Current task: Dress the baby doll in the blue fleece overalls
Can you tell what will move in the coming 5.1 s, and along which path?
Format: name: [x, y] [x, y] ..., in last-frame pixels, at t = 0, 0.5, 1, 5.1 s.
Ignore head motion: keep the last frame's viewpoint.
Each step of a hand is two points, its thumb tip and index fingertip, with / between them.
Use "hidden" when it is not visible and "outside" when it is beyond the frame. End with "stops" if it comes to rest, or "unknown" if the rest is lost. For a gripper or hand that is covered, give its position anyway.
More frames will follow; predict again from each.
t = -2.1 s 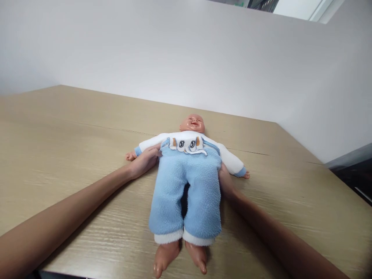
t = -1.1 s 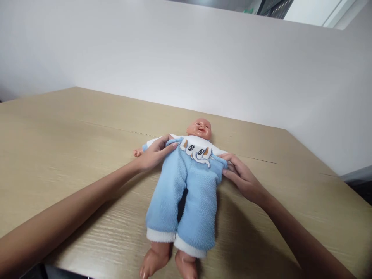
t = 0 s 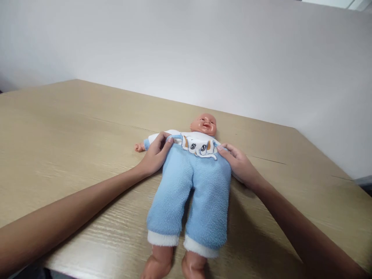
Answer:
right hand: [216, 146]/[218, 154] [180, 129]/[178, 130] unknown

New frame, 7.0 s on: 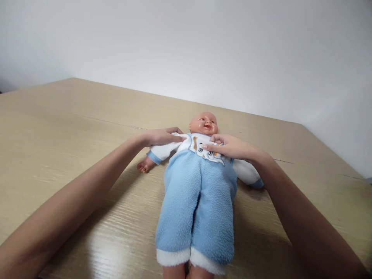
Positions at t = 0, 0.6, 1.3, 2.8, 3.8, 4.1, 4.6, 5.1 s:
left hand: [188, 140]/[183, 138] [186, 139]/[182, 140] [229, 146]/[227, 138] [230, 146]/[229, 142] [227, 141]/[219, 140] [221, 140]/[219, 138] [218, 139]/[220, 135] [219, 141]/[220, 138]
right hand: [199, 146]/[212, 150] [200, 146]/[210, 147] [248, 183]/[251, 171] [233, 158]/[225, 153] unknown

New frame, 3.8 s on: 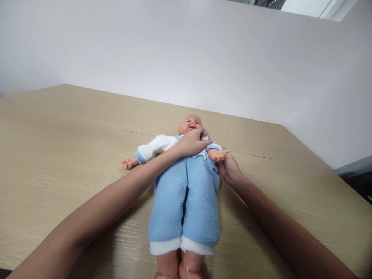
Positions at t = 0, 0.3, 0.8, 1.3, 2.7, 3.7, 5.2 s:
left hand: [213, 141]/[207, 140] [208, 140]/[206, 138] [206, 139]/[207, 135] [206, 141]/[207, 138] [172, 156]/[169, 153] [167, 151]/[164, 156] [173, 140]/[167, 132]

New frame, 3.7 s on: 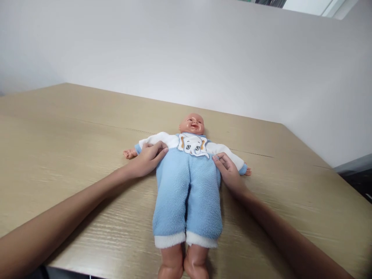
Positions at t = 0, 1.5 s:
left hand: [169, 149]/[166, 154] [175, 138]/[169, 130]
right hand: [211, 155]/[215, 162] [235, 168]/[241, 152]

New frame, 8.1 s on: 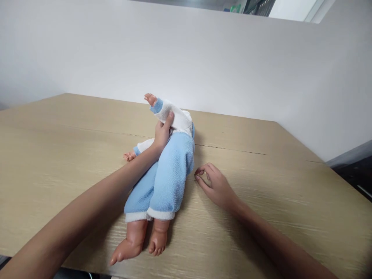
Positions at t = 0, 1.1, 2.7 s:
baby doll in white top: [174, 147] [187, 161] [185, 162]
blue fleece overalls: [164, 172] [184, 182] [182, 183]
left hand: [173, 111]/[175, 113] [215, 153]/[220, 140] [166, 142]/[163, 152]
right hand: [198, 176]/[197, 176] [242, 147]/[222, 145] [218, 157]/[216, 153]

